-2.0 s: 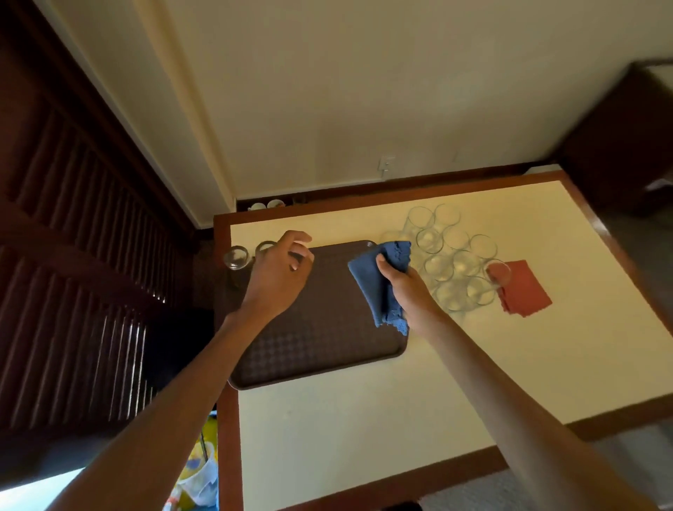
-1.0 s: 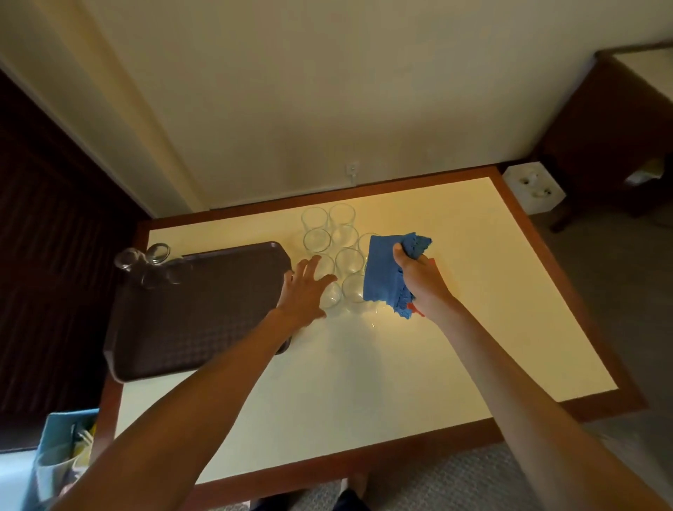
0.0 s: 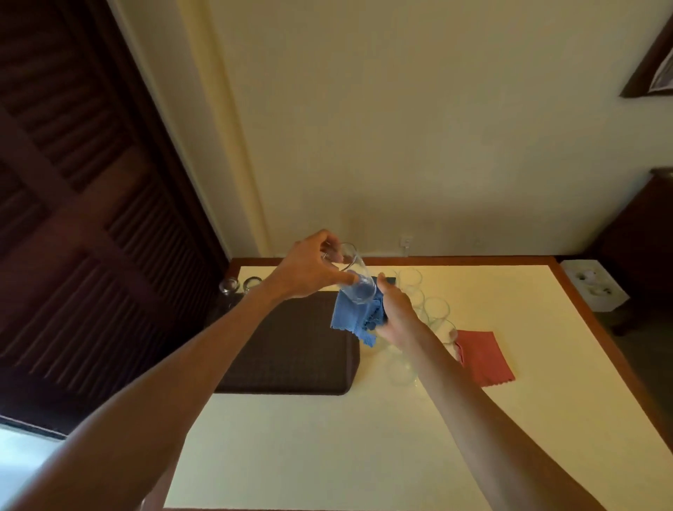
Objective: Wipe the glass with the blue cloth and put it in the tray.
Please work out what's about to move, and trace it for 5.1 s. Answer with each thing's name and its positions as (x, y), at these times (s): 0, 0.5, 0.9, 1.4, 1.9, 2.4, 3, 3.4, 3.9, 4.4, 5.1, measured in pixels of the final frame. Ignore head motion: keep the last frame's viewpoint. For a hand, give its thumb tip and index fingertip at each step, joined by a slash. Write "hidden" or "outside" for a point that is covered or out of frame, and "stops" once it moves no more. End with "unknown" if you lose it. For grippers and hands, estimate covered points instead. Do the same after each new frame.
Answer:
blue cloth: (357, 312) (312, 274) (271, 228) (254, 220) (274, 205) (272, 234) (271, 221) (260, 250) (249, 246) (235, 256) (266, 224)
clear drinking glass: (352, 274) (282, 239) (254, 243) (259, 244) (270, 229) (271, 229) (265, 223) (266, 210) (250, 211) (241, 218) (260, 224)
left hand: (358, 280)/(341, 251) (273, 232)/(271, 222) (253, 219)/(273, 230) (239, 219)/(269, 222) (251, 202)/(280, 214) (253, 190)/(280, 214) (243, 185)/(275, 212) (234, 175)/(253, 196) (224, 169)/(250, 203) (205, 182)/(224, 199) (239, 191)/(249, 212)
right hand: (378, 278)/(358, 290) (319, 230)/(315, 246) (242, 214)/(242, 233) (248, 223)/(277, 193) (267, 205)/(275, 206) (269, 217)/(272, 229) (273, 191)/(271, 207) (263, 215)/(262, 231) (250, 210)/(247, 226) (233, 213)/(236, 236) (265, 189)/(265, 214)

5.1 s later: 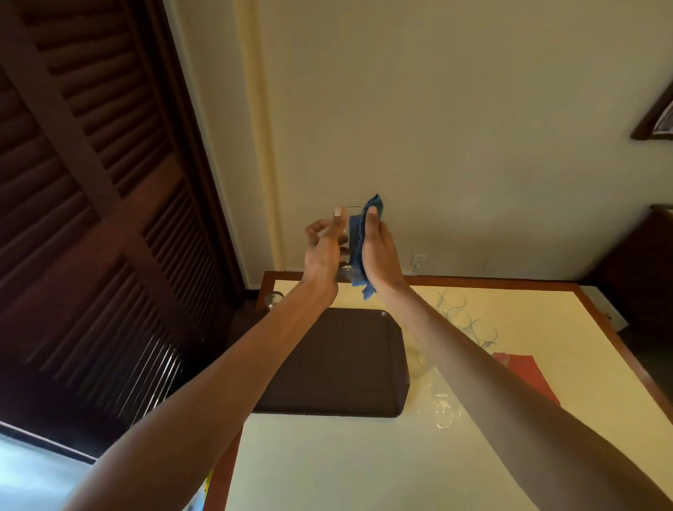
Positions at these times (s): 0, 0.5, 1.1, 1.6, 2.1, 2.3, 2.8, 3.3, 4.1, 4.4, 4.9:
blue cloth: (359, 245) (374, 250) (379, 235) (373, 235) (354, 286) (360, 245) (353, 271) (359, 243) (361, 250) (346, 259) (355, 254)
clear drinking glass: (350, 244) (363, 244) (366, 247) (357, 258) (352, 254) (349, 257) (346, 243) (350, 240) stops
left hand: (341, 211)/(341, 232) (352, 213)/(349, 222) (354, 220)/(377, 230) (346, 225)/(366, 240) (346, 211)/(346, 234) (340, 220)/(350, 239) (335, 200)/(333, 222) (337, 200)/(361, 220) (342, 195)/(352, 216) (333, 203)/(342, 225) (343, 193)/(349, 223)
right hand: (367, 212)/(353, 234) (383, 214)/(367, 234) (386, 210)/(369, 227) (367, 233)/(369, 232) (361, 244)/(346, 267) (358, 240)/(361, 237) (363, 228)/(338, 257) (372, 202)/(344, 228) (376, 208)/(345, 237) (354, 227)/(351, 242) (369, 207)/(337, 238)

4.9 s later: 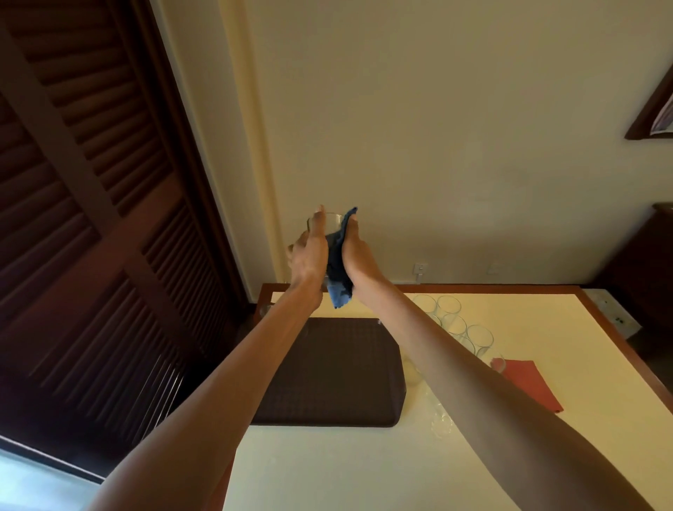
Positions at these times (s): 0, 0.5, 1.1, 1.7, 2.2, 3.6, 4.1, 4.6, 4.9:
blue cloth: (336, 261) (337, 237) (326, 226) (332, 228) (324, 285) (363, 269) (371, 273) (370, 266) (375, 270)
clear drinking glass: (330, 248) (325, 242) (316, 249) (321, 255) (322, 249) (344, 250) stops
left hand: (319, 202)/(330, 231) (311, 210)/(335, 225) (305, 210)/(326, 225) (308, 221)/(333, 232) (312, 215)/(321, 235) (340, 215)/(331, 241) (341, 219)/(334, 240) (334, 211)/(333, 235) (337, 210)/(330, 235)
right hand: (348, 215)/(319, 246) (342, 205)/(334, 225) (323, 218)/(329, 226) (326, 225)/(335, 226) (333, 243)/(321, 271) (381, 227)/(356, 253) (381, 237)/(358, 264) (376, 225)/(358, 259) (374, 236)/(355, 260)

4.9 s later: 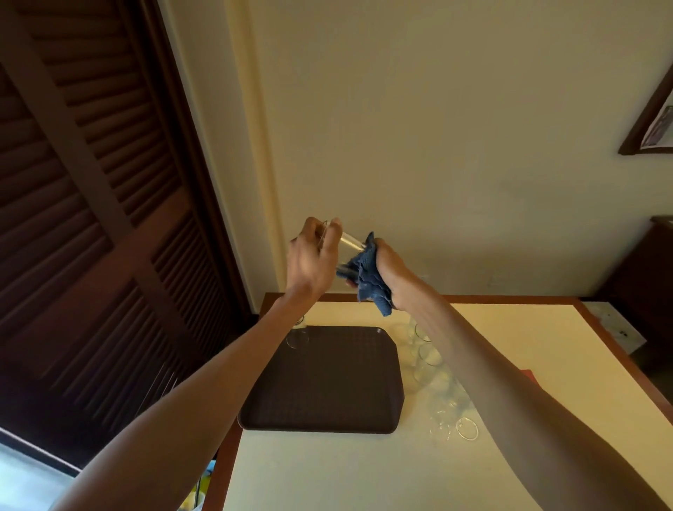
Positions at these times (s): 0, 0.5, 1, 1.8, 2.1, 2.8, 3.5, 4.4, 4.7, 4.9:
blue cloth: (370, 275) (366, 271) (364, 268) (359, 265) (362, 272) (366, 279) (370, 307) (374, 376) (371, 378) (368, 380)
clear drinking glass: (344, 253) (344, 249) (344, 248) (342, 240) (341, 246) (352, 254) (348, 279) (320, 373) (322, 381) (319, 385)
left hand: (334, 219)/(328, 242) (329, 218)/(328, 243) (331, 220)/(334, 247) (326, 210)/(324, 234) (328, 213)/(319, 236) (340, 221)/(336, 249) (345, 243)/(335, 269) (333, 374)/(315, 354) (334, 389)/(315, 363) (325, 383)/(317, 348)
right hand: (369, 243)/(351, 266) (375, 229)/(356, 267) (382, 232)/(366, 260) (375, 225)/(353, 252) (366, 240)/(347, 264) (385, 240)/(363, 271) (363, 265)/(356, 295) (380, 346)/(370, 358) (370, 345)/(363, 359) (357, 361)/(358, 364)

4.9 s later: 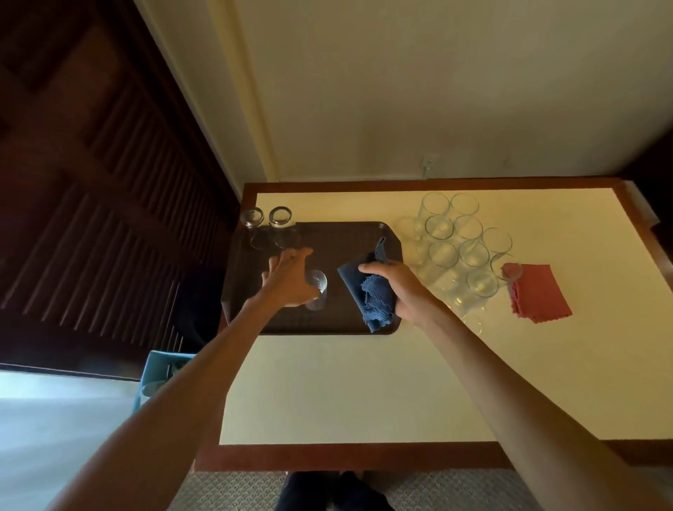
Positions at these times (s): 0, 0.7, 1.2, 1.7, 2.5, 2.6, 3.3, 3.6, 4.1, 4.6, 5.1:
blue cloth: (369, 291) (340, 257) (320, 221) (310, 214) (320, 224) (322, 224) (326, 253) (346, 262) (346, 286) (339, 269) (360, 214)
clear drinking glass: (316, 289) (316, 289) (316, 289) (316, 289) (316, 289) (316, 289) (316, 289) (316, 289) (310, 288) (307, 262) (323, 198)
left hand: (319, 291)/(308, 252) (316, 236)/(307, 238) (300, 196)/(299, 205) (274, 195)/(286, 184) (296, 217)/(287, 210) (300, 209)/(283, 208) (301, 233)/(306, 219) (285, 244)/(290, 230) (325, 309)/(306, 278) (321, 286)/(316, 247) (334, 233)/(336, 170)
right hand: (356, 270)/(358, 272) (354, 250)/(357, 246) (339, 212)/(335, 191) (335, 204)/(334, 181) (337, 228)/(343, 228) (339, 231)/(345, 232) (312, 258)/(304, 257) (337, 265)/(336, 270) (335, 268)/(340, 292) (328, 254)/(340, 281) (343, 197)/(345, 213)

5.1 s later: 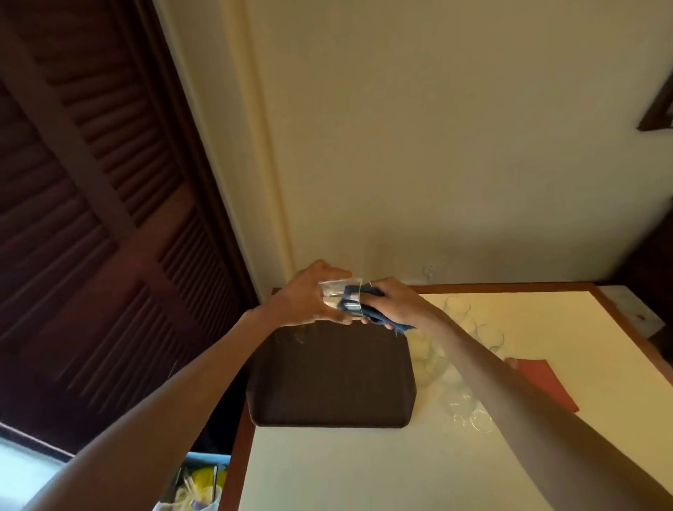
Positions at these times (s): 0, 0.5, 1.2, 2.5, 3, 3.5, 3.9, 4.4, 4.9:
blue cloth: (368, 308) (360, 292) (348, 287) (339, 274) (343, 276) (337, 267) (330, 262) (337, 277) (335, 275)
clear drinking glass: (342, 296) (357, 285) (345, 283) (335, 269) (336, 262) (334, 259) (328, 260) (329, 264) (330, 268)
left hand: (349, 321)/(351, 277) (338, 253)/(350, 273) (335, 270)/(341, 280) (320, 228)/(332, 250) (318, 225)/(325, 247) (314, 220)/(320, 247) (314, 214)/(333, 246) (305, 217)/(322, 246) (311, 216)/(325, 248)
right hand: (356, 296)/(358, 308) (350, 279)/(372, 288) (368, 267)/(362, 270) (348, 263)/(353, 265) (324, 255)/(329, 273) (332, 256)/(343, 256) (356, 247)/(352, 252) (330, 262)/(334, 279) (345, 271)/(348, 270)

